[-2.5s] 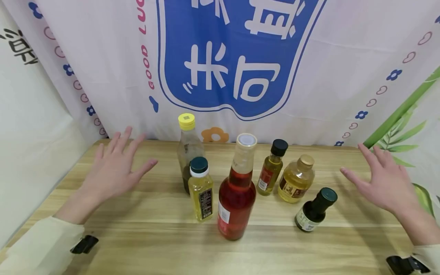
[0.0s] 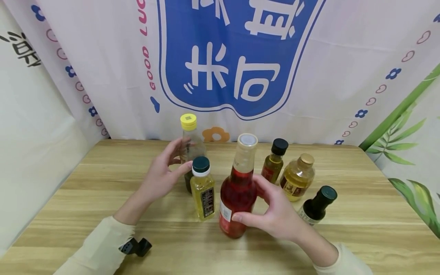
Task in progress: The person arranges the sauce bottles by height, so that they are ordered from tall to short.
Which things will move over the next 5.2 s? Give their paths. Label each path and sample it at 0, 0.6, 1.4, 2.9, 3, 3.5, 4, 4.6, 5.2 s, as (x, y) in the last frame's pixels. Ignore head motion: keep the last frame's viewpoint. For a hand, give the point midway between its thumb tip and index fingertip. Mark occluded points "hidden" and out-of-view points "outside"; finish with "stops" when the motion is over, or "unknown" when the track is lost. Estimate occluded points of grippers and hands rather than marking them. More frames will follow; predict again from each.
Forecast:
tall red bottle with gold foil neck: (238, 195) (238, 195) (240, 193) (233, 150) (231, 148) (222, 135) (210, 125) (200, 121) (196, 118)
right hand: (230, 196) (229, 195) (230, 193) (223, 150) (221, 146) (212, 133) (202, 125) (194, 121) (189, 118)

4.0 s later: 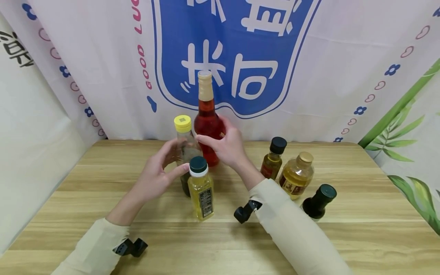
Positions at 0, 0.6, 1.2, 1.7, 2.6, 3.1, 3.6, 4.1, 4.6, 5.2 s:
tall red bottle with gold foil neck: (208, 125) (197, 120) (193, 117) stops
right hand: (199, 124) (192, 120) (187, 117) (186, 116) (185, 118) (186, 119) (185, 118) (185, 118) (186, 113) (200, 95)

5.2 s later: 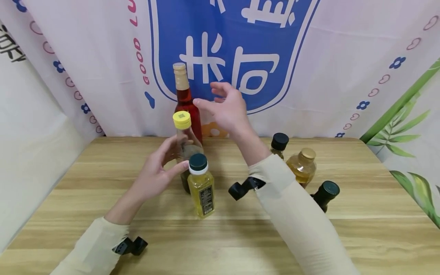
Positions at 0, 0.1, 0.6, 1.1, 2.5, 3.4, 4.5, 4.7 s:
yellow-capped bottle of dark sauce: (189, 150) (189, 150) (189, 149) (189, 149) (190, 150) (189, 150) (213, 126) (217, 122)
small black-capped oil bottle with red label: (278, 150) (278, 150) (278, 150) (278, 150) (264, 163) (265, 164) (271, 165) (271, 165)
left hand: (183, 148) (183, 148) (183, 148) (184, 148) (183, 148) (184, 151) (207, 120) (211, 117)
right hand: (199, 91) (204, 87) (248, 96) (272, 124) (257, 159) stops

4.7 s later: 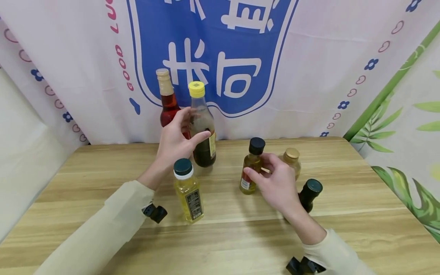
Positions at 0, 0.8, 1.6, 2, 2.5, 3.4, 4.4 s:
left hand: (196, 121) (204, 118) (202, 118) (202, 117) (202, 118) (191, 116) (187, 182)

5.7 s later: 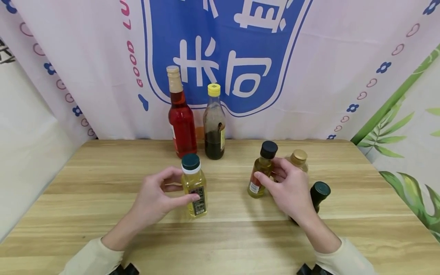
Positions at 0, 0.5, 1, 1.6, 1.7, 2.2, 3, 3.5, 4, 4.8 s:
square yellow oil bottle with green cap: (195, 187) (195, 183) (212, 155) (233, 134) (234, 132) (238, 130) (241, 132) stops
left hand: (188, 186) (190, 178) (207, 149) (229, 128) (229, 126) (233, 123) (237, 125) stops

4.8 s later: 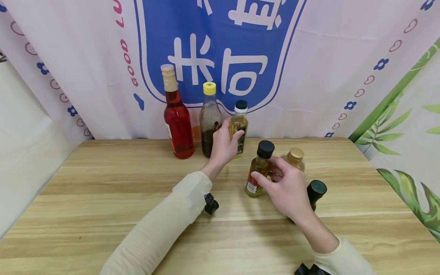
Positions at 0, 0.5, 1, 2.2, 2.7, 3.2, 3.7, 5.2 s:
small black-capped oil bottle with red label: (258, 169) (259, 169) (264, 157) (275, 119) (266, 130) stops
right hand: (251, 166) (251, 165) (256, 154) (269, 113) (260, 123) (260, 127) stops

